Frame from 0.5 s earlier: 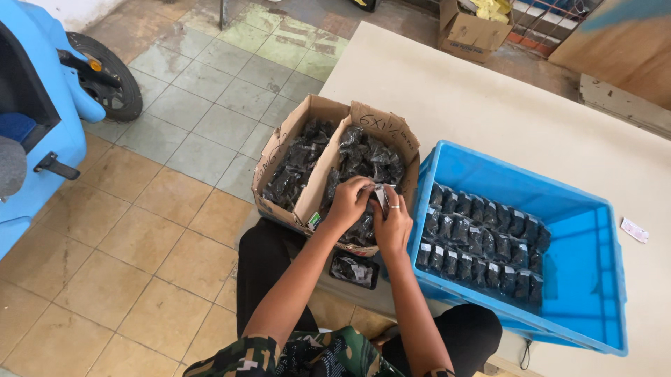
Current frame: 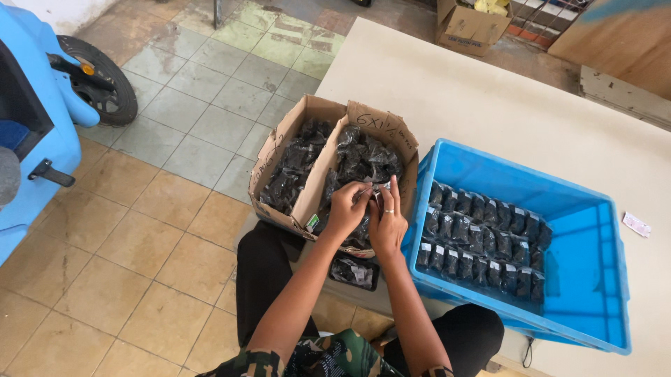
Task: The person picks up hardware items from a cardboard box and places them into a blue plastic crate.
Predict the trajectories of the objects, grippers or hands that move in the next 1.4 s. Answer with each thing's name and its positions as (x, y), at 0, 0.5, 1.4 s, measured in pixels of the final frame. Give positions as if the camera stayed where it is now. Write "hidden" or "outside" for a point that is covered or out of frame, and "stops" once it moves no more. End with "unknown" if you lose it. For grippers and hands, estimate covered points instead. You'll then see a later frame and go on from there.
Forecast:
small plastic packet of black hardware with white label: (377, 193) (370, 197) (370, 206)

